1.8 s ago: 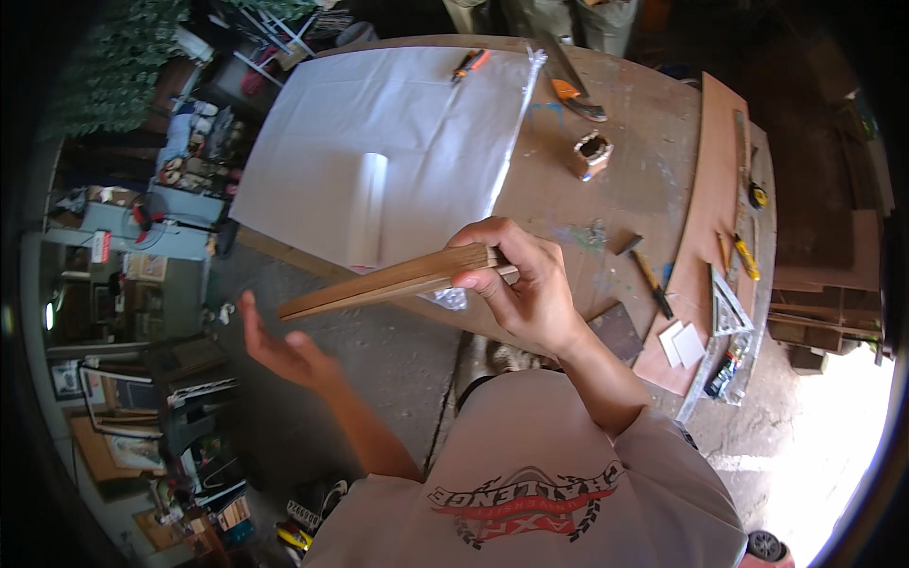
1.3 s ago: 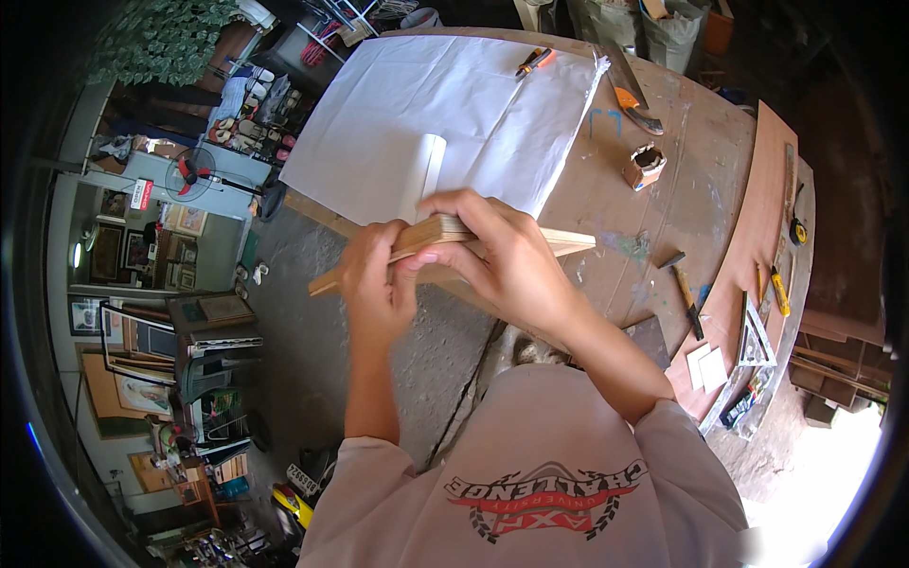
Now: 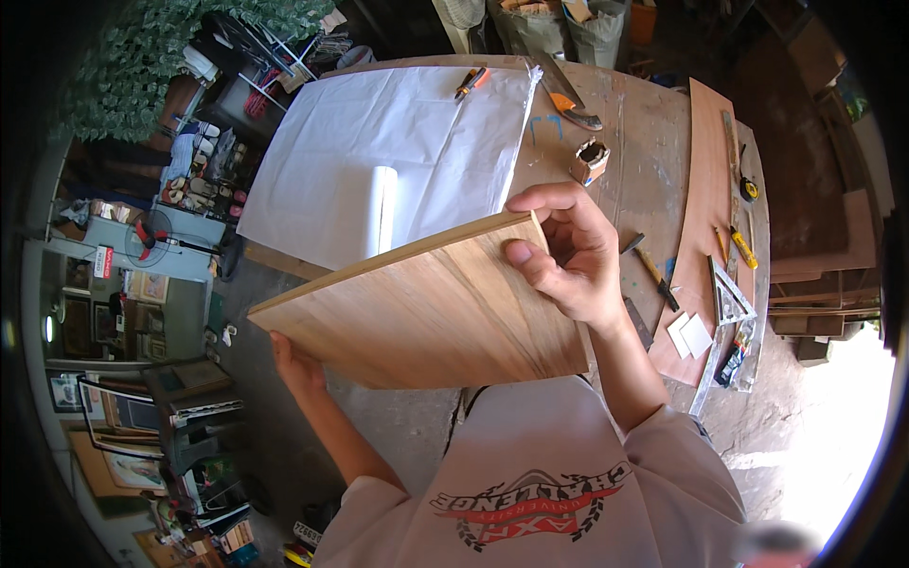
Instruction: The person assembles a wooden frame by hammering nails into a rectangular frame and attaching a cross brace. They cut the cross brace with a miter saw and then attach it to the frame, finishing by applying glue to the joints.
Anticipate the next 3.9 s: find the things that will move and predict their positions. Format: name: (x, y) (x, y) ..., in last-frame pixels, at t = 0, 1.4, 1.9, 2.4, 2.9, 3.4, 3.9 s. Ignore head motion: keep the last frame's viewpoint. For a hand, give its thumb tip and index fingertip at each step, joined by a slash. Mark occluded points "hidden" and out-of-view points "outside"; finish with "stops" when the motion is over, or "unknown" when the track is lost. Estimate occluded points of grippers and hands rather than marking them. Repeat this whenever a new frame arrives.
plywood panel with wooden edging: (433, 310) (490, 292) (484, 291) (498, 285) (508, 279) (501, 282) (501, 282)
L-shaped wooden frame piece: hidden hidden hidden (433, 372) (271, 440) (611, 370) (727, 509)
left hand: (272, 332)/(279, 311) (373, 248)/(376, 239) (385, 305)/(393, 302) (385, 330)/(401, 327) (278, 445)/(290, 436) (587, 372)/(598, 417) (719, 508)/(724, 494)
right hand: (508, 251)/(514, 203) (609, 234)/(607, 225) (568, 311)/(575, 313) (549, 304)/(542, 308) (557, 296)/(552, 297) (649, 458)/(663, 452) (731, 531)/(757, 509)

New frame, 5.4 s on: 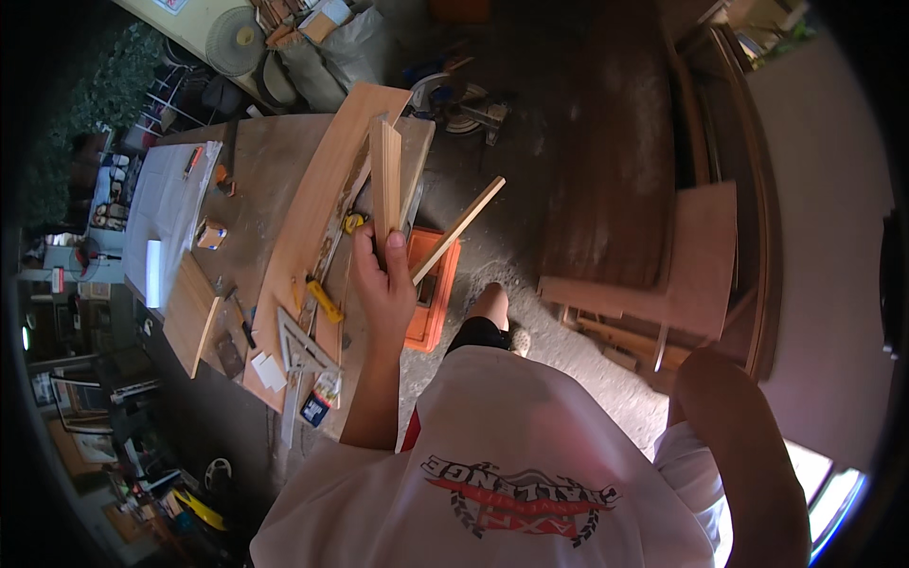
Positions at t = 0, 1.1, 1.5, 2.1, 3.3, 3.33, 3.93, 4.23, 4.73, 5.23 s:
L-shaped wooden frame piece: (405, 263) (416, 32) (468, 24) (505, 47) (512, 131) stops
blue and silver miter saw: (452, 99) (452, 99) (452, 99) (452, 99) (452, 99) (452, 99) (452, 99) (434, 88) (463, 89) (466, 91)
left hand: (393, 233)/(392, 235) (423, 34)/(420, 40) (441, 30)/(444, 39) (495, 51)/(503, 62) (483, 120)/(470, 117) (483, 120)/(470, 117) (478, 119)/(470, 118) (479, 118)/(471, 117) (479, 116)/(473, 117) (482, 116)/(479, 120)
right hand: (689, 453)/(788, 360) outside outside (510, 29)/(490, 43) (532, 102)/(535, 100) (531, 102)/(536, 100) (399, 46)/(397, 55) (392, 71)/(381, 68) (450, 59)/(438, 53) (462, 62)/(453, 54)

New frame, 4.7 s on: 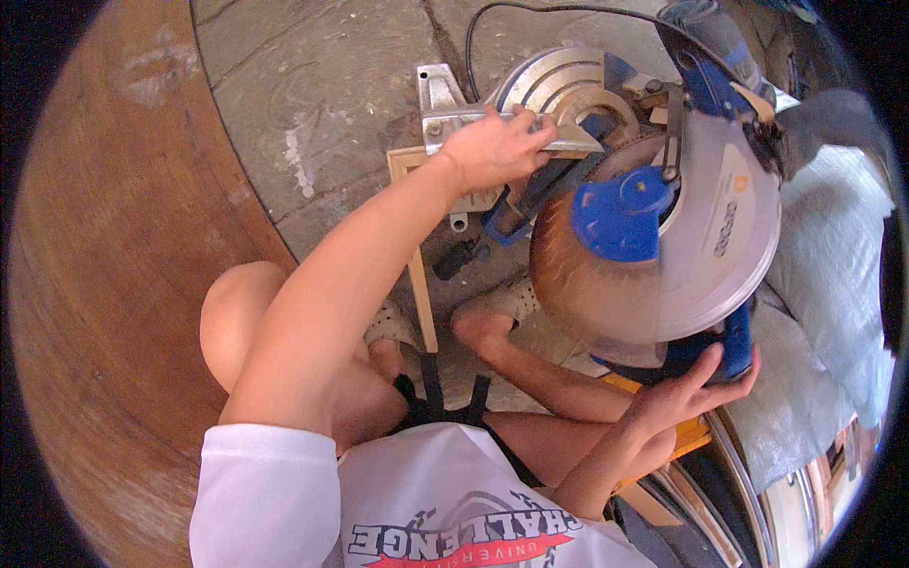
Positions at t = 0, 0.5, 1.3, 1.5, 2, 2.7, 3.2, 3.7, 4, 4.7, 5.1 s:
blue and silver miter saw: (656, 227) (630, 224) (622, 229) (631, 229) (732, 190) (732, 192) (732, 192) (732, 189) (711, 216) (631, 230) (630, 231)
left hand: (526, 159)/(541, 149) (517, 164)/(518, 150) (515, 163)/(519, 142) (518, 163)/(523, 142) (527, 157)/(552, 142) (517, 158)/(542, 145) (524, 161)/(537, 145) (532, 159)/(547, 144) (526, 165)/(535, 146) (524, 161)/(520, 145) (521, 164)/(519, 148)
right hand: (735, 346)/(764, 349) (689, 352)/(705, 357) (679, 350)/(705, 356) (700, 347)/(724, 356) (858, 275)/(847, 250) (399, 264)/(415, 256) (404, 270)/(419, 253) (865, 217)/(849, 202) (835, 288)/(820, 279) (703, 353)/(710, 341) (702, 378)/(709, 341)

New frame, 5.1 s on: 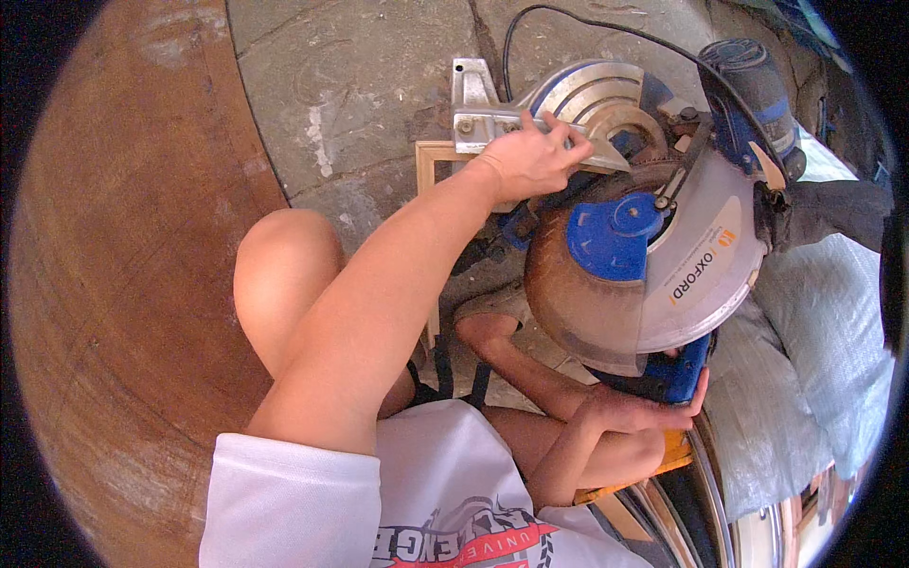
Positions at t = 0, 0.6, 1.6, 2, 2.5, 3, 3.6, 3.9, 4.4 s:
blue and silver miter saw: (646, 256) (652, 251) (643, 247) (643, 246) (638, 243) (634, 241) (623, 233) (642, 230) (730, 179)
left hand: (546, 170)/(546, 154) (546, 168)/(541, 153) (548, 168)/(545, 153) (549, 169)/(545, 151) (548, 168)/(543, 153) (549, 168)/(542, 153) (549, 167)/(544, 154) (546, 163)/(549, 148) (547, 157)/(570, 148)
right hand: (694, 407)/(705, 371) (701, 421)/(716, 375) (689, 416)/(702, 368) (686, 415)/(699, 367) (682, 414)/(695, 365) (673, 412)/(687, 366) (647, 385)/(661, 346) (687, 399)/(698, 358) (806, 354)/(802, 325)

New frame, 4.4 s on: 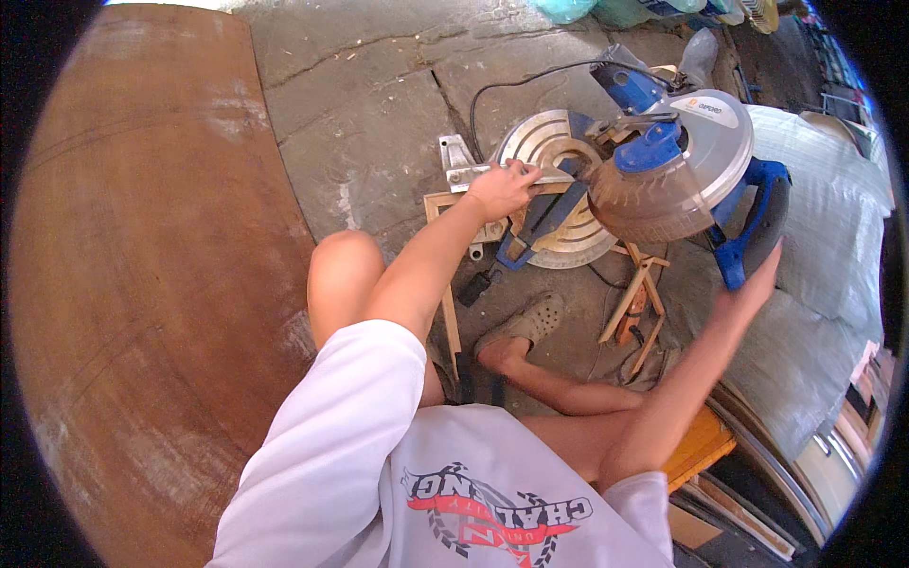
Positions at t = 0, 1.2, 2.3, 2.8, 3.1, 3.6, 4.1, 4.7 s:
blue and silver miter saw: (665, 168) (806, 226) hidden hidden hidden hidden hidden hidden
right hand: (770, 251)/(758, 236) (356, 474)/(371, 456) unknown

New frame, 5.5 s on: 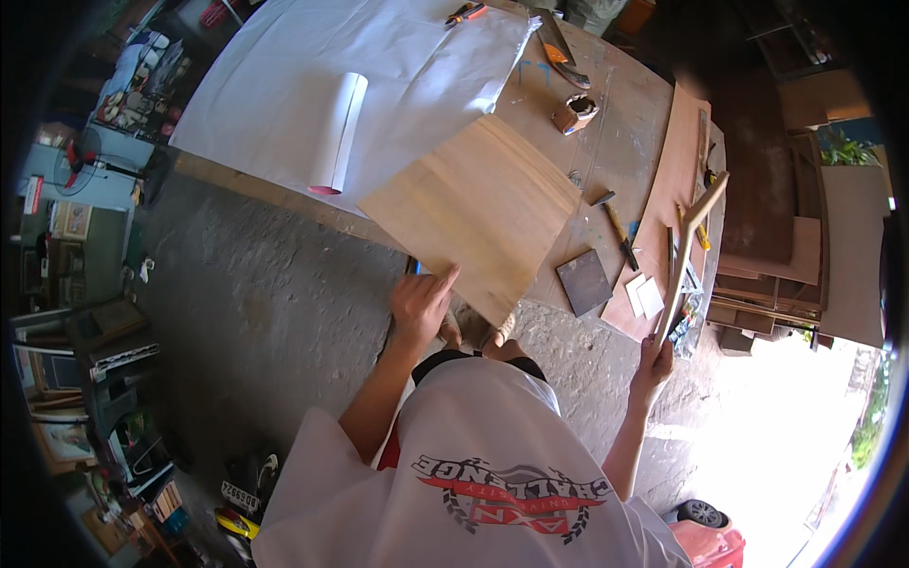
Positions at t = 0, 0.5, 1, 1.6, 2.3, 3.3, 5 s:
plywood panel with wooden edging: (476, 216) (499, 98) (459, 180) (475, 209) (477, 209) (489, 173) (599, 222)
L-shaped wooden frame piece: (690, 227) (755, 233) (495, 201) (366, 238) (370, 224) (396, 250) (621, 199)
left hand: (448, 285)/(457, 263) (498, 7)/(459, 6) (426, 90)/(410, 104) (393, 155)/(385, 145) (408, 159)/(397, 148) (446, 121)/(451, 78) (543, 94)/(541, 75)
right hand: (649, 340)/(651, 340) (689, 319)/(689, 310) (593, 301)/(605, 282) (469, 289)/(474, 271) (486, 292)/(501, 270) (461, 301)/(489, 260) (649, 331)/(673, 322)

